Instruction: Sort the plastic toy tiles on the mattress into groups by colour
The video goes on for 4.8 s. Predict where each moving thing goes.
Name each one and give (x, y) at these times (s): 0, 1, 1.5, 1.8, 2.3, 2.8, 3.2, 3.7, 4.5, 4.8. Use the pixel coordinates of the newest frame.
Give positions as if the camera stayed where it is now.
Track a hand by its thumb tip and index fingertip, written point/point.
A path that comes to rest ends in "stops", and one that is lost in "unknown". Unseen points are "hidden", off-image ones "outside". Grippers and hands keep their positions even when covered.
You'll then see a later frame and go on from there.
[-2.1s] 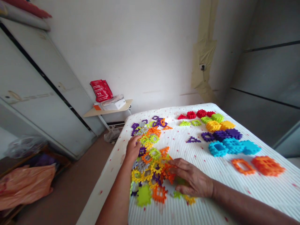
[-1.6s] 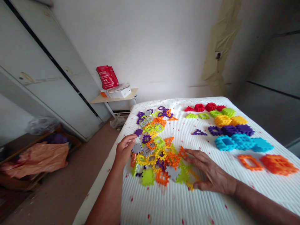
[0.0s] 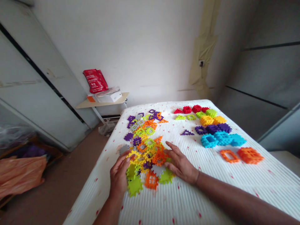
yellow square frame tile: hidden (156, 145) (156, 147) (178, 125) (194, 123) stops
yellow square frame tile: hidden hidden hidden hidden hidden hidden hidden hidden (143, 147) (149, 144)
left hand: (129, 158)/(130, 153) (152, 142)/(147, 132) (154, 143)/(149, 135) (146, 143)/(141, 134) (139, 142)/(135, 135) (139, 142)/(135, 134) (138, 144)/(139, 142) (145, 162)/(150, 155) (144, 144)/(143, 140) (145, 144)/(143, 141)
right hand: (167, 165)/(164, 153) (171, 154)/(168, 146) (155, 153)/(156, 144) (177, 129)/(180, 123) (192, 125)/(195, 121) (192, 119)/(195, 117) (176, 139)/(176, 140) (177, 150)/(177, 154) (173, 148)/(171, 148) (157, 149)/(155, 141)

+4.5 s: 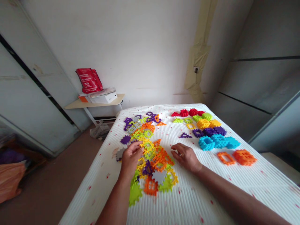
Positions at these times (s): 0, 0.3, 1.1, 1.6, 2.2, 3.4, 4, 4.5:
yellow square frame tile: (143, 150) (150, 147) (153, 150) (150, 155) (170, 131) (189, 125) stops
left hand: (144, 147)/(142, 143) (145, 147)/(142, 144) (149, 149)/(148, 153) (146, 148)/(146, 152) (147, 147)/(146, 147) (145, 148)/(146, 149) (150, 157)/(157, 155) (152, 156)/(156, 155)
right hand: (173, 151)/(170, 151) (157, 153)/(155, 145) (159, 154)/(157, 155) (154, 158)/(153, 155) (170, 135)/(172, 128) (187, 124)/(190, 122) (164, 147)/(162, 147) (159, 151)/(157, 146)

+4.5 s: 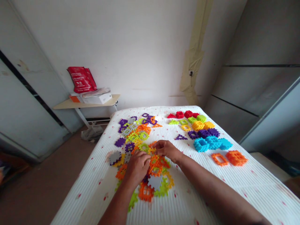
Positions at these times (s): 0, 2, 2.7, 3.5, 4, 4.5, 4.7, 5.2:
yellow square frame tile: (153, 151) (160, 135) hidden hidden hidden hidden (184, 128) (184, 128)
yellow square frame tile: hidden hidden hidden hidden hidden (134, 168) (134, 168) (137, 159)
left hand: (147, 159)/(152, 157) (141, 150)/(142, 153) (141, 150)/(143, 151) (141, 150)/(143, 151) (135, 149)/(137, 149) (121, 146)/(123, 146) (117, 146)/(120, 146) (114, 147)/(117, 147)
right hand: (155, 153)/(153, 149) (158, 141)/(158, 129) unknown

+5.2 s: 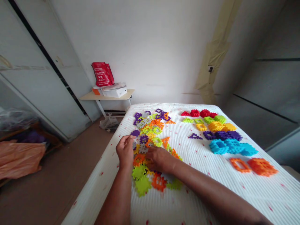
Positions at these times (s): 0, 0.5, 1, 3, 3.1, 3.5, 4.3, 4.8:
yellow square frame tile: (152, 151) (156, 144) (154, 140) hidden hidden (202, 127) stops
left hand: (132, 137)/(134, 137) (151, 144)/(153, 142) (151, 143)/(150, 143) (148, 140)/(147, 139) (147, 139)/(147, 138) (143, 139)/(143, 138) (151, 142)/(151, 141) (152, 143)/(151, 144)
right hand: (149, 165)/(149, 163) (160, 141)/(158, 145) (158, 140)/(158, 133) unknown

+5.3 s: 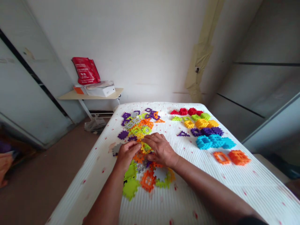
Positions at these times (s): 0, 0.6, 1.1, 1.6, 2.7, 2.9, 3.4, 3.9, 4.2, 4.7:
yellow square frame tile: (146, 147) (175, 121) (187, 120) hidden (188, 124) stops
yellow square frame tile: (170, 174) (170, 174) (170, 174) (170, 174) (170, 174) (171, 175) (160, 152) (148, 143) (145, 142) (147, 141)
solid grey square tile: (160, 174) (160, 174) (160, 174) (160, 174) (160, 174) (160, 174) (152, 166) hidden hidden hidden
solid lime green square tile: (164, 181) (164, 181) (164, 181) (164, 181) (164, 181) (164, 181) (159, 166) (157, 172) stops
left hand: (141, 145)/(140, 147) (138, 142)/(138, 141) (138, 141)/(138, 142) (138, 142)/(139, 142) (138, 142)/(138, 142) (140, 143)/(140, 142) (144, 148)/(145, 146) (145, 147)/(144, 150) (141, 143)/(141, 147) (144, 146)/(144, 146)
right hand: (145, 156)/(141, 141) (172, 127)/(174, 117) (187, 123)/(188, 119) unknown

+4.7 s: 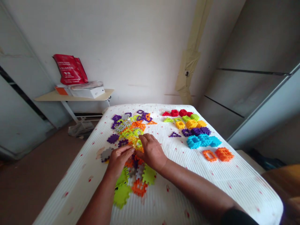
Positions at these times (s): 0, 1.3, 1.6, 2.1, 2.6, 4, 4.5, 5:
yellow square frame tile: (139, 144) (179, 123) stops
left hand: (135, 149)/(135, 149) (133, 148)/(134, 147) (133, 148)/(134, 147) (110, 142)/(110, 142) (111, 146)/(111, 142) (112, 148)/(108, 140) (114, 147)/(109, 139) (110, 165)/(108, 158)
right hand: (137, 150)/(137, 139) (183, 126)/(177, 122) (183, 126)/(176, 122) (163, 158)/(155, 142) (148, 168)/(143, 151) (127, 160)/(130, 153) (130, 180)/(136, 174) (140, 156)/(141, 152)

